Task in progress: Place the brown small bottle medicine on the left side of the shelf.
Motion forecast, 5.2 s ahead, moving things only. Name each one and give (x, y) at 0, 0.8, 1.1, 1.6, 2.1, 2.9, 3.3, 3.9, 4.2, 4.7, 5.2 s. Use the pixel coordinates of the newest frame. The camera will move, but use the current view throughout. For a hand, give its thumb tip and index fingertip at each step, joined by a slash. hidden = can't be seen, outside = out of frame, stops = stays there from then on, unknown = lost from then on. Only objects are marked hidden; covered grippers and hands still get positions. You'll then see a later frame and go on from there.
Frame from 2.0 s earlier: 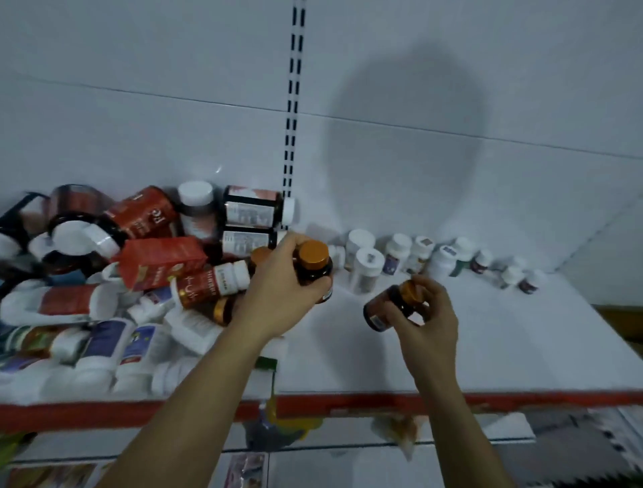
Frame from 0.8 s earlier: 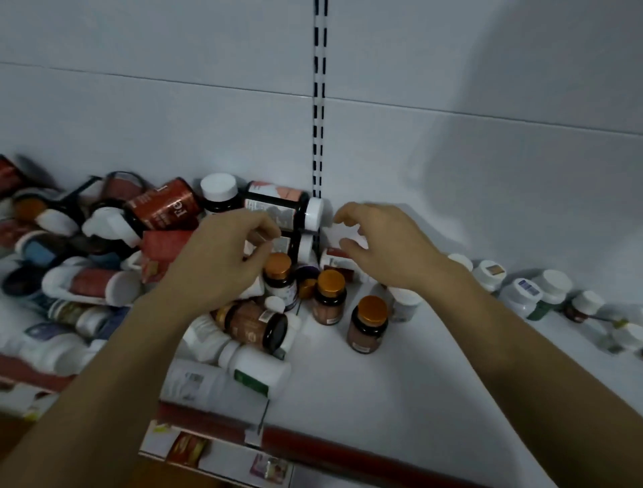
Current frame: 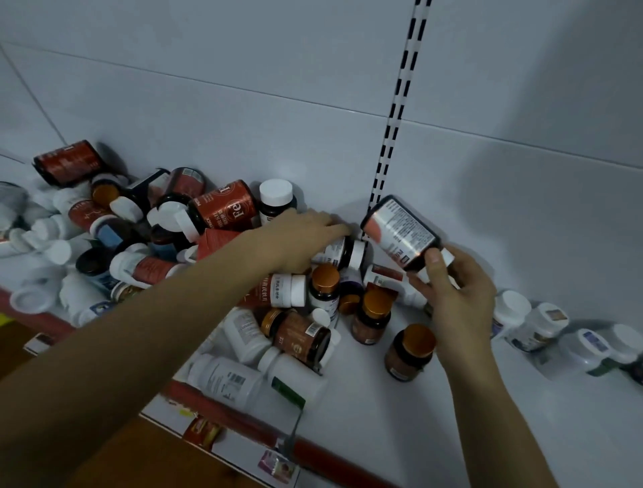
large dark bottle with white cap and pink-white label: (404, 235) (95, 196) outside outside outside outside outside outside stops
large dark bottle with white cap and pink-white label: (337, 252) outside outside outside outside outside outside outside stops
left hand: (315, 256)/(357, 225) outside outside outside outside outside outside outside outside outside/(4, 195) outside
right hand: (432, 253)/(431, 245) (117, 212)/(134, 207) outside outside outside outside outside outside outside outside/(5, 216) outside

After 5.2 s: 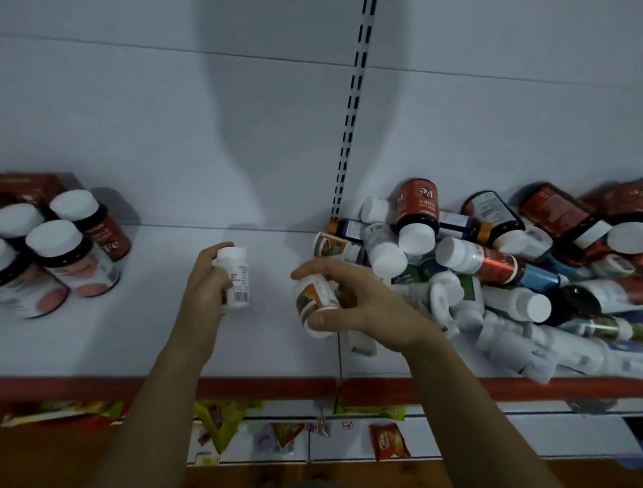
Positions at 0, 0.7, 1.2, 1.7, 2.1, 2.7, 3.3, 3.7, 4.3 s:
small white bottle with barcode and orange cap sticker: (233, 277) (435, 227) outside outside outside outside stops
small white bottle with orange-edged label: (316, 304) (557, 252) outside outside outside outside outside stops
left hand: (226, 278)/(239, 249) (423, 214)/(423, 190) outside outside outside outside outside outside outside
right hand: (307, 315)/(298, 276) (548, 248)/(575, 232) outside outside outside outside outside outside outside

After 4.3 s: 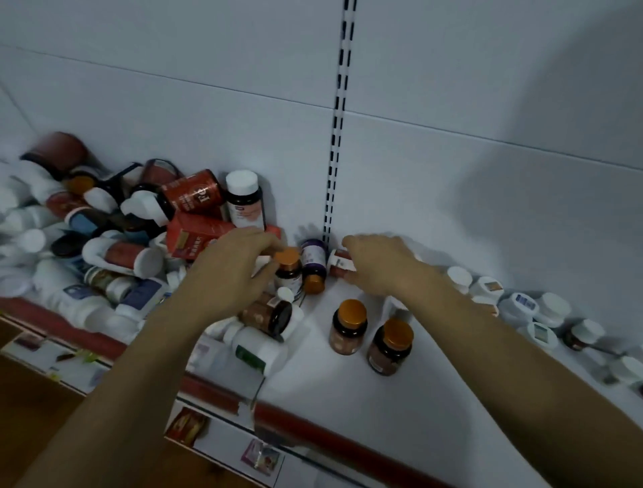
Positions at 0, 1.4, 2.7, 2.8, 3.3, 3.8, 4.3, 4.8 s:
white bottle with shiny red label: (342, 264) (126, 229) outside outside outside stops
white bottle with shiny red label: (259, 264) outside outside outside outside stops
small white bottle with orange-green label and cap sticker: hidden hidden (46, 189) (46, 189) (46, 189) (47, 185) outside outside
left hand: (276, 263)/(283, 250) outside outside outside outside (11, 195)/(32, 180) outside outside
right hand: (346, 270)/(349, 252) (109, 242)/(133, 219) outside outside outside outside outside outside

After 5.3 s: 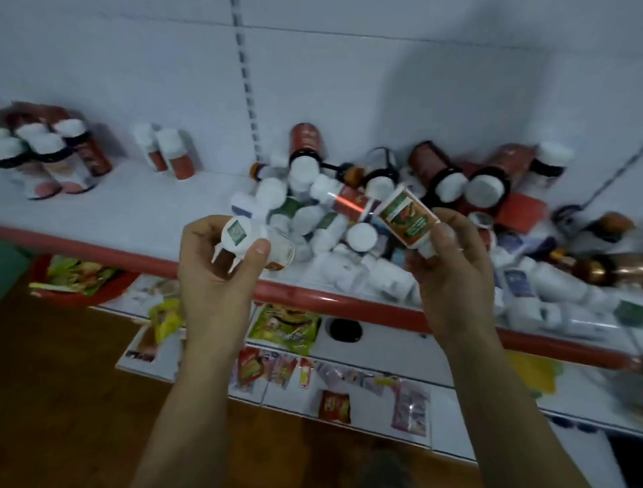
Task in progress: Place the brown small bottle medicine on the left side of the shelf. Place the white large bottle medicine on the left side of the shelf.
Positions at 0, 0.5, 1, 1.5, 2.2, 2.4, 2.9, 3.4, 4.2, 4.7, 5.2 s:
small white bottle with orange-green label and cap sticker: (257, 242) outside outside outside outside stops
small white bottle with orange-green label and cap sticker: (413, 221) outside outside outside stops
white jar with plain white lid: hidden outside outside outside outside outside (624, 207) (624, 214) stops
white bottle with blue-striped label: hidden hidden hidden hidden hidden hidden (609, 318) (609, 318) (591, 309) (510, 234) (123, 274)
white bottle with green label: hidden (599, 312) (599, 312) (599, 312) (599, 312) (599, 312) (599, 312) (599, 312) (615, 279) (609, 216) (298, 207)
left hand: (265, 241)/(236, 227) outside outside outside outside outside (637, 213)/(638, 184) outside (572, 322)/(571, 291) (488, 229)/(466, 224) (92, 266)/(103, 257)
right hand: (433, 223)/(430, 218) outside outside outside outside outside outside outside (634, 292)/(618, 254) (629, 207)/outside (311, 191)/(307, 195)

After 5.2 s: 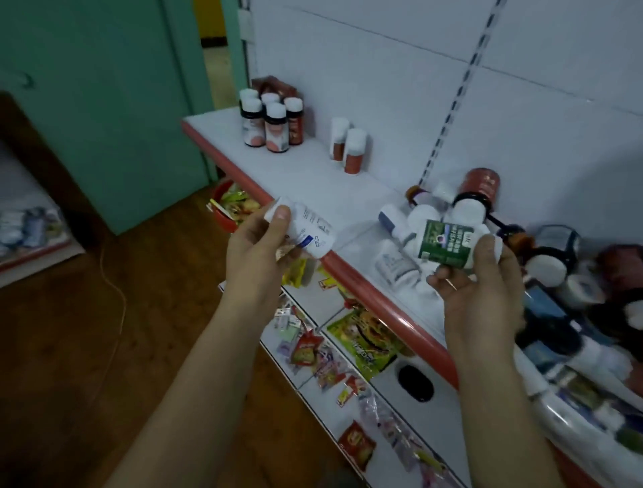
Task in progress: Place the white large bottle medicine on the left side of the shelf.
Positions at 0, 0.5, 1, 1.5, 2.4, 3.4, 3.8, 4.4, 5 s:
white bottle with blue-striped label: (300, 227) (269, 216) outside outside outside stops
white bottle with green label: (457, 244) (418, 221) outside hidden outside stops
left hand: (284, 212)/(291, 208) (255, 179)/(288, 192) (639, 364)/outside outside outside outside outside outside outside
right hand: (483, 238)/(473, 239) (436, 202)/(428, 210) outside unknown

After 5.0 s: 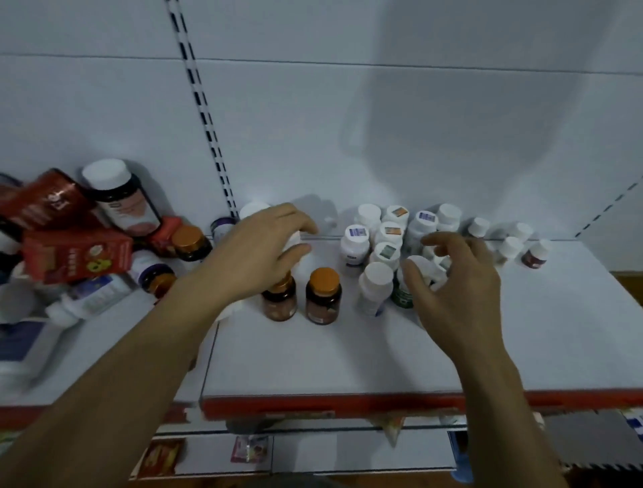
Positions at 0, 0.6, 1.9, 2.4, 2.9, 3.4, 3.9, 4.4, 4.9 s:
small brown bottle with orange cap: (279, 298) (260, 300) hidden hidden hidden hidden hidden hidden hidden
small brown bottle with orange cap: (323, 296) (310, 267) (219, 269) hidden hidden hidden hidden hidden hidden
white jar with plain white lid: (254, 212) (254, 212) outside outside outside outside stops
white jar with sticker on lid: (282, 242) (282, 242) (98, 190) outside outside outside stops
left hand: (309, 246)/(314, 229) (268, 300)/(274, 261) outside outside outside outside outside outside outside
right hand: (405, 262)/(424, 239) (306, 267)/(302, 237) (114, 178)/(149, 157) outside outside outside outside outside outside

